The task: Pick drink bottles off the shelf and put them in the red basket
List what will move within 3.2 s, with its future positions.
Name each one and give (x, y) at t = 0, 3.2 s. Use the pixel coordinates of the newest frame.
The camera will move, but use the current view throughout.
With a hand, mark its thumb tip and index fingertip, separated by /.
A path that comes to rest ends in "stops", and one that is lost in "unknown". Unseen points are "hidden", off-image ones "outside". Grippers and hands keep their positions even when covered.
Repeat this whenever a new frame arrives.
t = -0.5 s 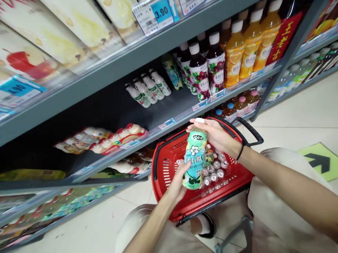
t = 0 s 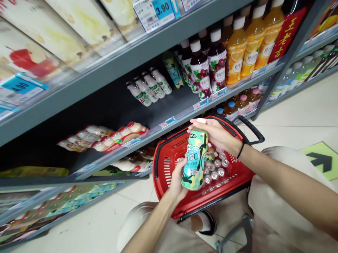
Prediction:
green patterned drink bottle: (195, 157) (197, 180)
right hand: (193, 123)/(191, 122) (216, 88)/(218, 64)

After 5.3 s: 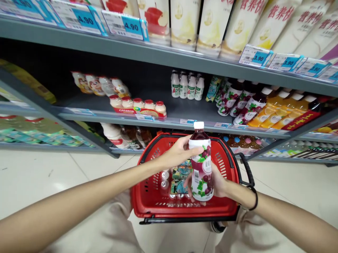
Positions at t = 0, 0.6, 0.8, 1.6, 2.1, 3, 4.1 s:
purple grape juice bottle: (201, 164) (195, 174) stops
left hand: (207, 151)/(203, 145) (200, 176)/(201, 160) (201, 177)/(201, 159) (201, 184)/(202, 163) (201, 182)/(202, 162) (202, 182)/(201, 166) (202, 183)/(202, 166)
right hand: (201, 157)/(184, 178) (195, 161)/(182, 178) (197, 160)/(185, 168) (200, 159)/(188, 166) (198, 163)/(188, 167) (197, 163)/(186, 172) (199, 162)/(187, 170)

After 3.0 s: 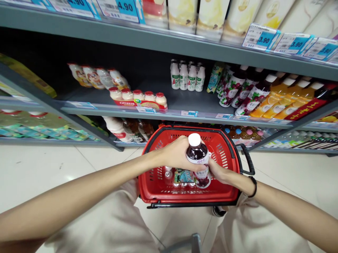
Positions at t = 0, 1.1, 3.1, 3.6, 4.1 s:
purple grape juice bottle: (199, 161) (199, 161) (202, 167) (207, 181) (196, 163)
left hand: (204, 169)/(203, 154) (204, 170)/(203, 155) (205, 167)/(207, 152) (211, 192)/(215, 161) (208, 158)/(203, 144)
right hand: (199, 152)/(188, 161) (200, 151)/(189, 159) (198, 155)/(187, 168) unknown

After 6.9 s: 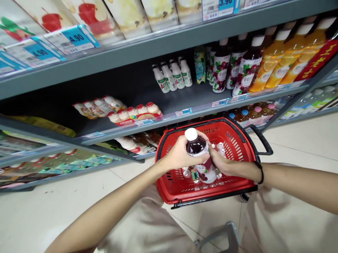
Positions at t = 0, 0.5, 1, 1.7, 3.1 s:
purple grape juice bottle: (201, 158) (201, 157) (200, 154) (197, 153) (198, 151)
left hand: (209, 157)/(209, 142) (206, 154)/(205, 139) (205, 148)/(198, 143) (200, 142)/(194, 137) (203, 151)/(201, 135)

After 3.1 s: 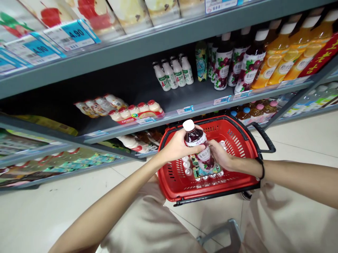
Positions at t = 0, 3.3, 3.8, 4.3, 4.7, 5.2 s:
purple grape juice bottle: (200, 149) (200, 159) stops
purple grape juice bottle: (251, 64) (251, 64) (251, 64) (251, 64) (247, 69) (246, 70)
left hand: (205, 148)/(203, 132) (180, 138)/(180, 138) (172, 142)/(171, 144) unknown
right hand: (205, 141)/(194, 147) (223, 155)/(229, 154) (223, 108)/(219, 105) (246, 67)/(269, 37) (241, 68)/(264, 45) (233, 81)/(248, 62)

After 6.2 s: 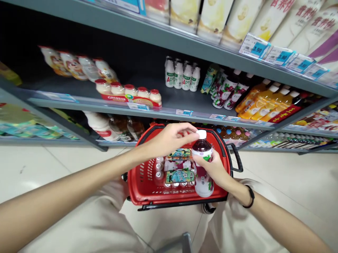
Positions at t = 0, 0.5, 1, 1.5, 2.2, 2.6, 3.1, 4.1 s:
purple grape juice bottle: (203, 166) (207, 185) (197, 160) (187, 157) (188, 151) (189, 149) (187, 157) (195, 157)
left hand: (201, 135)/(198, 135) (208, 141)/(202, 142) (181, 123)/(188, 113) (181, 120)/(189, 114) (180, 118)/(191, 115) (186, 129)/(191, 118) (188, 124)/(196, 119) (206, 173)/(212, 148)
right hand: (191, 157)/(196, 151) (211, 154)/(190, 168) (203, 162)/(193, 166) (188, 175)/(181, 163) (183, 176)/(189, 159) (185, 174)/(191, 156) (182, 188)/(180, 170) (183, 177)/(186, 150)

